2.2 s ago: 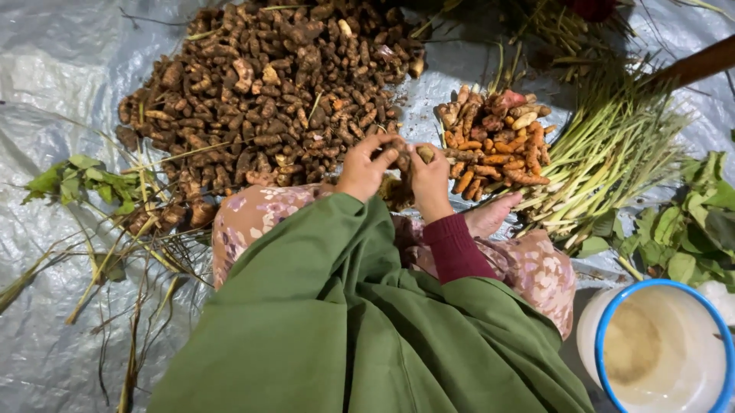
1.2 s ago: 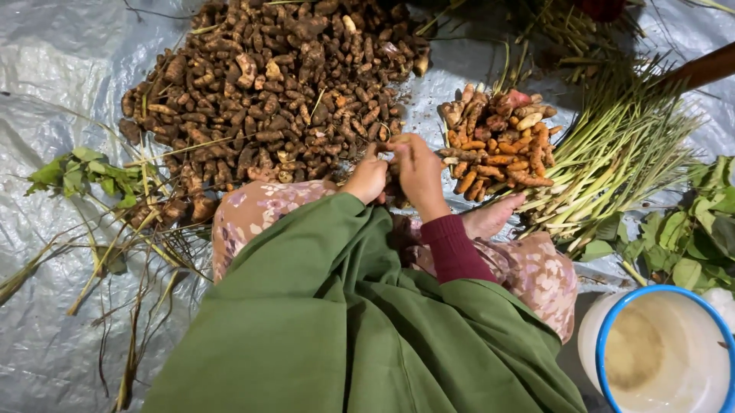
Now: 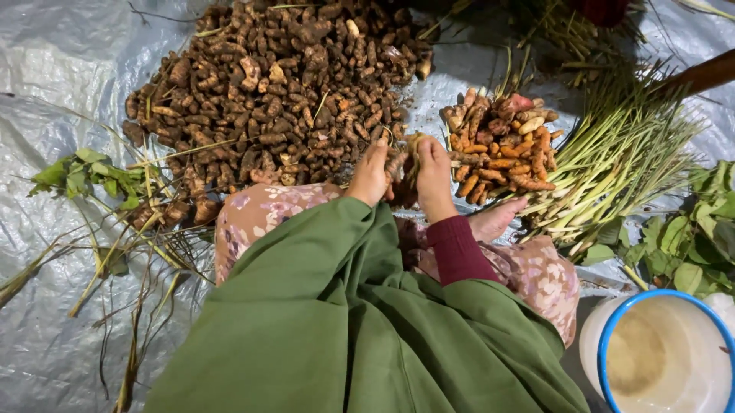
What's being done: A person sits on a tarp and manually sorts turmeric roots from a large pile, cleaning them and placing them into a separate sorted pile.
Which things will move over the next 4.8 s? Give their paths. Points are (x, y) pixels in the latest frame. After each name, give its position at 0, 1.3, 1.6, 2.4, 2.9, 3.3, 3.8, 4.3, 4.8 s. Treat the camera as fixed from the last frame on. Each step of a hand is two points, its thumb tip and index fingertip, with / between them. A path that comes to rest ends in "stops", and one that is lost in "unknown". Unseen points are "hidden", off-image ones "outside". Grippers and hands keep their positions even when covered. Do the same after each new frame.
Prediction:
olive-brown cleaning rag: (410, 170) (397, 169) (416, 175) (415, 173) (416, 164) (411, 165) (413, 156) (391, 158) (405, 173)
small turmeric root: (395, 159) hidden (382, 158) (407, 160) (384, 151) (392, 148) (414, 161) (434, 172) hidden
left hand: (381, 142)/(393, 156) (380, 142)/(384, 140) (381, 135)/(382, 126) (411, 160)/(403, 157) (378, 131)/(368, 133) (394, 134)/(382, 129) (383, 133)/(381, 135) (351, 121)/(361, 122) (367, 120)/(353, 119)
right hand: (424, 138)/(413, 148) (405, 143)/(403, 144) (451, 128)/(432, 124) (414, 145)/(419, 136) (451, 129)/(425, 116) (418, 136)/(427, 112) (420, 149)/(448, 112) (434, 152)/(442, 130) (424, 144)/(424, 161)

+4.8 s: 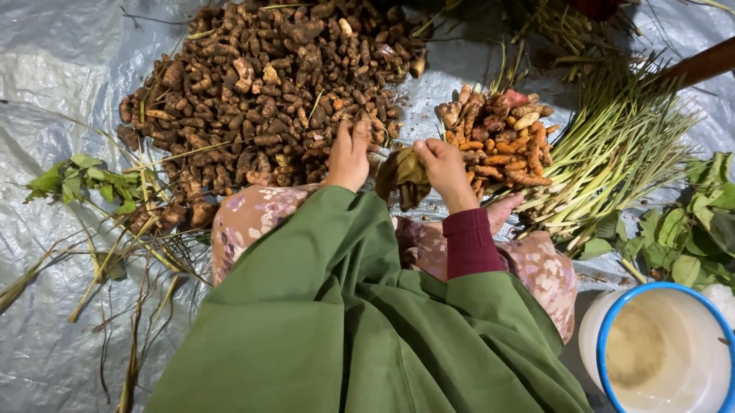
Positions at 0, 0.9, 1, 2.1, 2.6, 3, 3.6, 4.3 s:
olive-brown cleaning rag: (402, 173) (401, 146) (401, 150) (415, 170) (395, 154) (419, 150) (418, 148) (426, 153)
knobby turmeric root: (361, 128) (383, 142) (385, 144) (405, 160) (402, 159) (400, 159) (400, 159) (409, 165)
left hand: (364, 121)/(350, 120) (388, 157)/(377, 136) (397, 157)/(391, 144) (410, 170)/(412, 162) (380, 152)/(393, 156) (388, 154)/(400, 158) (391, 150)/(400, 155) (405, 167)/(407, 154)
right hand: (421, 144)/(421, 162) (393, 154)/(402, 137) (396, 147)/(409, 131) (433, 142)/(428, 147) (388, 156)/(398, 136) (417, 142)/(418, 133) (420, 138)/(420, 131) (427, 138)/(431, 131)

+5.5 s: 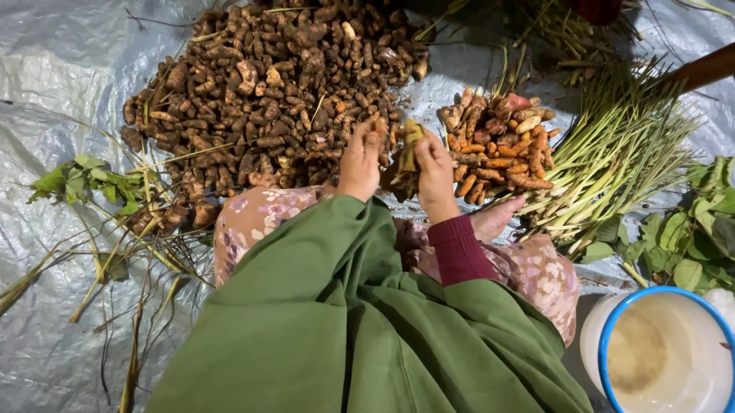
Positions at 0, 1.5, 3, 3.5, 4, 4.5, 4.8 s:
olive-brown cleaning rag: (405, 161) (425, 162) (409, 178) (395, 172) (397, 176) (381, 165) (384, 164)
knobby turmeric root: (379, 138) (397, 158) (393, 145) (389, 135) (394, 136) (370, 131) (376, 138)
left hand: (371, 129)/(383, 125) (389, 134)/(392, 139) (398, 150)/(404, 139) (392, 142)/(393, 140) (397, 142)/(399, 141) (367, 131)/(374, 131) (377, 156)/(385, 139)
right hand: (422, 138)/(417, 128) (434, 139)/(432, 142) (428, 143)/(422, 144) (394, 151)/(397, 143) (412, 147)/(405, 133) (386, 159)/(372, 141) (383, 160)/(378, 146)

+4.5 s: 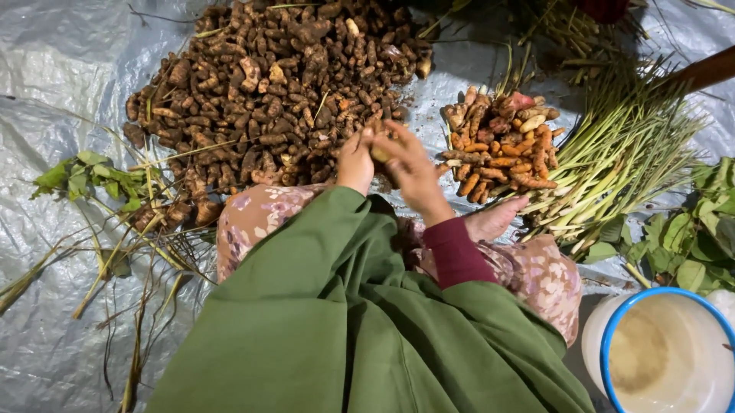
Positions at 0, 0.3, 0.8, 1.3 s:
olive-brown cleaning rag: (382, 164) (385, 163) (414, 163) (416, 174)
knobby turmeric root: (372, 130) (377, 137) (386, 149) (405, 161)
left hand: (369, 130)/(375, 130) (378, 155)/(387, 138) (382, 133)/(389, 146) (397, 147)/(402, 172)
right hand: (388, 158)/(374, 140) (384, 159)/(379, 145) (440, 128)/(427, 124) (428, 141)/(425, 136)

